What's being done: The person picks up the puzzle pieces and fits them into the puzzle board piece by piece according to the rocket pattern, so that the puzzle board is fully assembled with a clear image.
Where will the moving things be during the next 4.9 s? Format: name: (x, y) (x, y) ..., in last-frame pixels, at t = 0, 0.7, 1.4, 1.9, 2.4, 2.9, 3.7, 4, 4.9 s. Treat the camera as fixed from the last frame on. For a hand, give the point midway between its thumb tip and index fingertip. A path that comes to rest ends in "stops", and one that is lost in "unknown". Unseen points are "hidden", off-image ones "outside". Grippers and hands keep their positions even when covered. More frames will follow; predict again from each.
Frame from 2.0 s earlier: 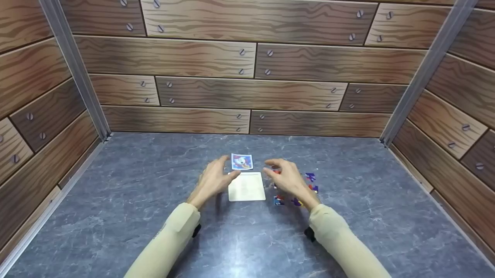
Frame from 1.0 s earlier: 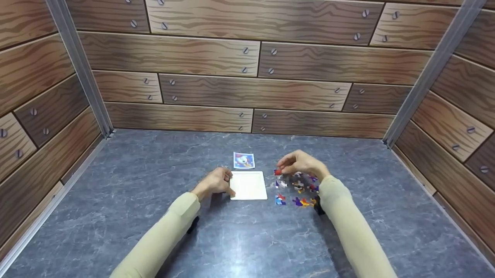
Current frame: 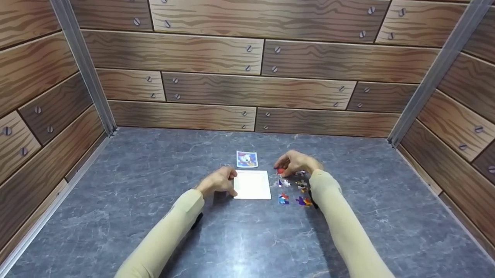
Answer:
red corner puzzle piece: (281, 171) (279, 169) (271, 168) (259, 169) (250, 173) (243, 177) stops
right hand: (285, 175) (285, 171) (275, 170) (265, 171) (256, 176) (251, 179) stops

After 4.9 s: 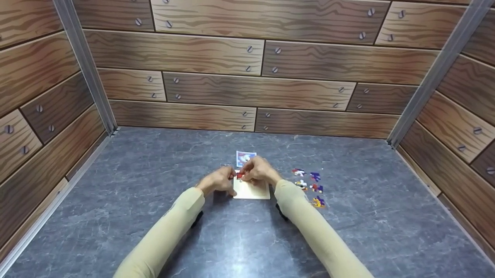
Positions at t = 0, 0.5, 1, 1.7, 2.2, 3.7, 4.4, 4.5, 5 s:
red, white and purple puzzle piece: (299, 172) (299, 172) (299, 172) (299, 172) (299, 172) (299, 174) (297, 170) (295, 168) (288, 169)
right hand: (250, 180) (253, 179) (268, 176) (286, 171) (297, 169) (304, 177) (301, 172) (300, 170) (292, 172)

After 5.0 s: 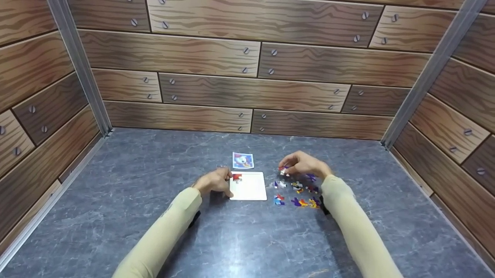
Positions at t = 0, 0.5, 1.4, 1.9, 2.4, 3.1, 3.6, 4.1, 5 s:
red, white and purple puzzle piece: (284, 170) (273, 171) (253, 173) (248, 175) stops
right hand: (288, 173) (277, 175) (258, 179) (255, 180) (253, 180) (252, 180) (253, 182) (253, 182) (260, 175)

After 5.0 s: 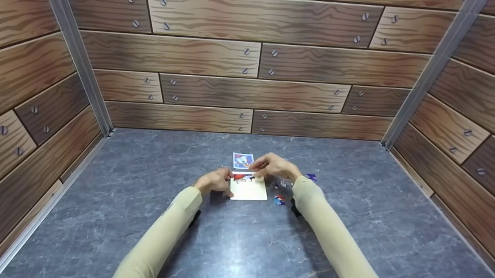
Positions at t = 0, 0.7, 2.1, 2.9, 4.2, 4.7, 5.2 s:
purple corner puzzle piece: (312, 177) (312, 177) (312, 177) (311, 177) (305, 170) (286, 173) (270, 175)
right hand: (261, 175) (280, 176) (309, 172) (315, 180) (308, 174) (289, 176) (273, 179)

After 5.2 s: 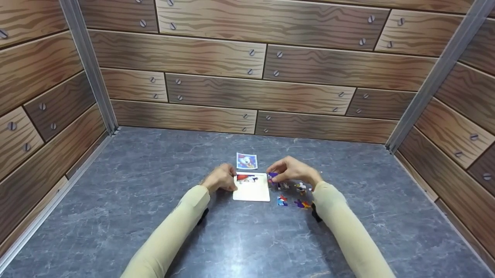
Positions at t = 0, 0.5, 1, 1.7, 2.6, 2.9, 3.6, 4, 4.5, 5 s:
purple corner puzzle piece: (273, 176) (270, 177) (265, 176) (260, 178) stops
right hand: (276, 180) (273, 180) (270, 180) (265, 181) (265, 182) (265, 183) (271, 178) (281, 180) (287, 186) (286, 188)

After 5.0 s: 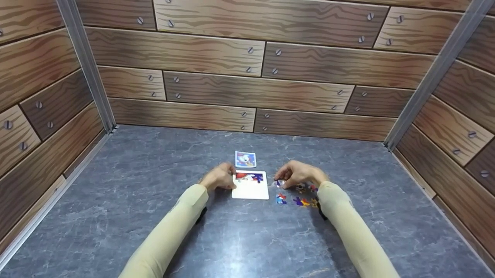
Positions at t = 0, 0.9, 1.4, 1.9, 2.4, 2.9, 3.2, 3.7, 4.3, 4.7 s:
white and purple puzzle piece: (280, 184) (275, 180) (262, 176) (253, 178) (246, 182) (240, 183) stops
right hand: (285, 186) (279, 182) (267, 181) (258, 182) (251, 185) stops

